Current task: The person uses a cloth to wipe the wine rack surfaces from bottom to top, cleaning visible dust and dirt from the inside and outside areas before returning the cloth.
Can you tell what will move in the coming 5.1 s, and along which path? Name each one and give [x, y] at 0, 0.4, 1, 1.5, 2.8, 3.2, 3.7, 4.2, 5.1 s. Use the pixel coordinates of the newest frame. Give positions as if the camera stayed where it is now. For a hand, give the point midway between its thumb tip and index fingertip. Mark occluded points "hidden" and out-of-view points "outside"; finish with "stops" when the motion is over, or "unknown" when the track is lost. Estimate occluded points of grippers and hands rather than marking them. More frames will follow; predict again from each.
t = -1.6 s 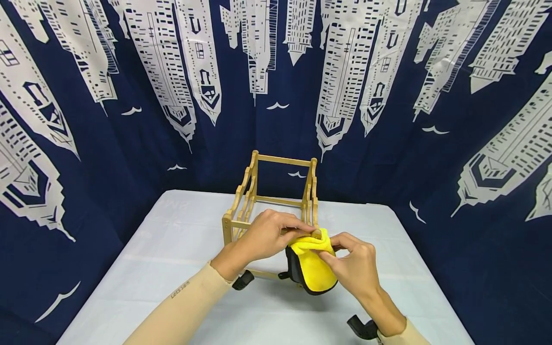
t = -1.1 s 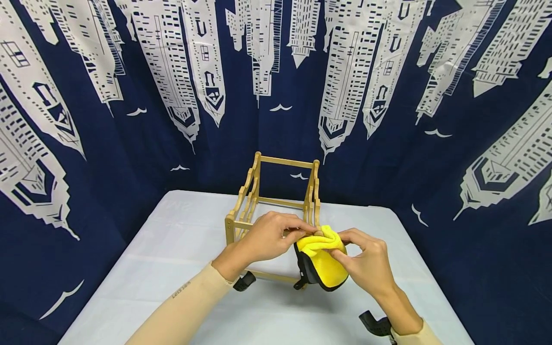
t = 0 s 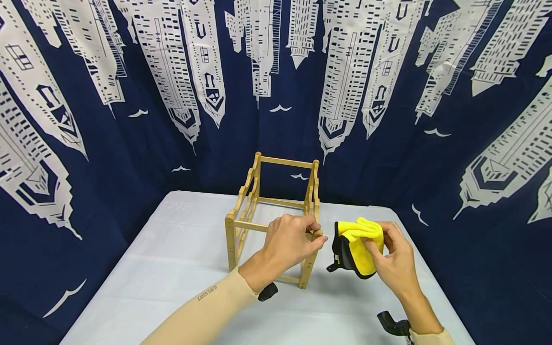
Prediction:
wooden wine rack: [277, 215] [275, 216] [272, 216] [275, 218] [291, 216] [293, 216] stops
yellow and black cloth: [358, 246] [362, 247] [355, 249] [349, 250] [315, 261] [287, 258] [262, 265] [251, 272] [247, 275]
left hand: [328, 235] [320, 240] [286, 246] [269, 241] [254, 221] [252, 221] [250, 217] stops
right hand: [371, 234] [374, 234] [368, 234] [361, 236] [322, 248] [294, 245] [265, 252] [252, 256] [250, 260]

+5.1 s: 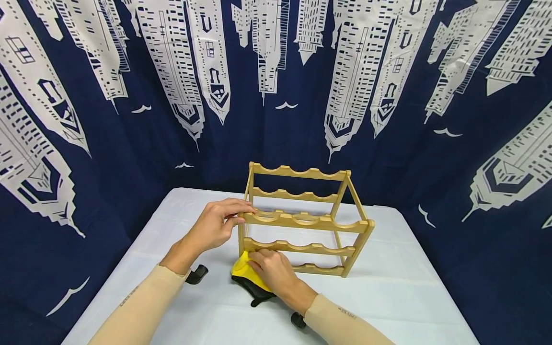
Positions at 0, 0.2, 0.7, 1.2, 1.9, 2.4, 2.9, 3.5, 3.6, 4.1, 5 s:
yellow and black cloth: [252, 275] [251, 276] [252, 276] [263, 276] [280, 277] [301, 279] [322, 284] [338, 279] [337, 278] [312, 270] [264, 254]
right hand: [255, 261] [256, 263] [259, 268] [269, 266] [285, 264] [308, 266] [332, 275] [341, 268] [339, 267] [317, 261] [271, 238]

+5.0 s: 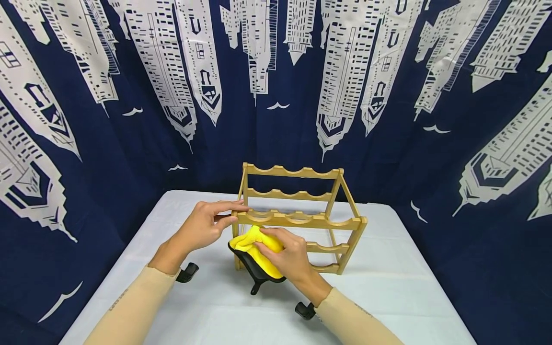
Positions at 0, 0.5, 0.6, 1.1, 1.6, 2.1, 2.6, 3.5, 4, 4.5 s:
yellow and black cloth: [257, 253] [241, 250] [240, 252] [249, 258] [261, 255] [275, 255] [295, 260] [312, 259] [333, 261] [341, 262]
right hand: [264, 238] [247, 234] [246, 236] [252, 243] [264, 245] [279, 242] [297, 248] [319, 244] [336, 248] [347, 250]

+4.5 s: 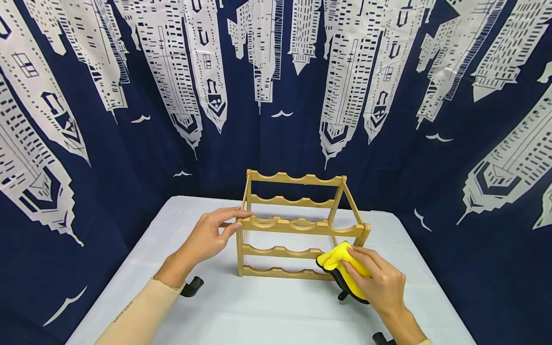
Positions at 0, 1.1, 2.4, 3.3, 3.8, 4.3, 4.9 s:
yellow and black cloth: [345, 268] [260, 237] [269, 236] [301, 242] [316, 240] [342, 245] [361, 242]
right hand: [351, 256] [265, 226] [274, 224] [307, 228] [324, 223] [348, 231] [369, 226]

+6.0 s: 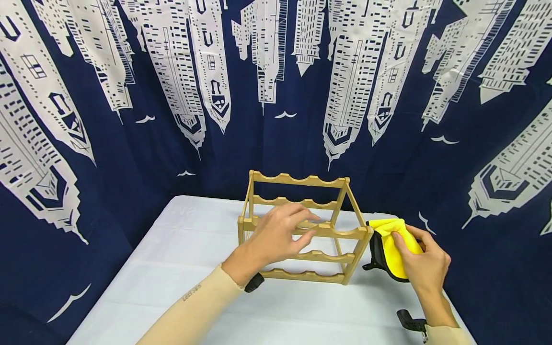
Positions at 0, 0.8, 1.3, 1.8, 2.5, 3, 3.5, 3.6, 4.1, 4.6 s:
wooden wine rack: [303, 225] [301, 226] [285, 223] [277, 218] stops
yellow and black cloth: [393, 247] [385, 250] [368, 253] [358, 255] [323, 264] [298, 275] [298, 298] [299, 298] [301, 269] [314, 266]
left hand: [321, 226] [367, 236] [339, 237] [308, 234] [299, 238] [298, 238] [297, 238] [298, 238] [297, 239] [303, 242]
right hand: [407, 230] [394, 233] [383, 235] [371, 238] [332, 248] [303, 265] [300, 286] [301, 286] [306, 257] [319, 255]

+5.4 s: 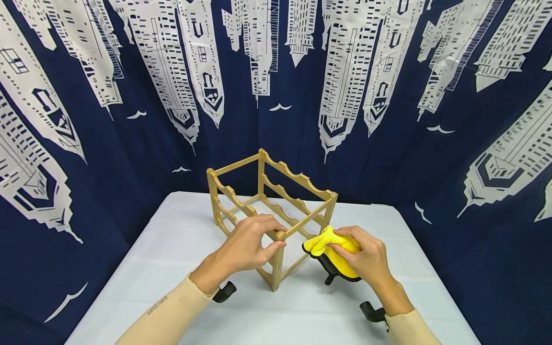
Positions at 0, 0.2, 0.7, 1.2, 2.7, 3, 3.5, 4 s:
wooden wine rack: [271, 213] [273, 213] [283, 213] [294, 214] stops
yellow and black cloth: [334, 253] [333, 253] [322, 259] [302, 272] [292, 287] [299, 288] [301, 288] [278, 286]
left hand: [292, 239] [289, 240] [281, 240] [275, 236] [271, 228] [271, 229] [271, 226] [268, 220]
right hand: [339, 239] [338, 239] [326, 247] [301, 263] [294, 272] [305, 274] [307, 274] [275, 271]

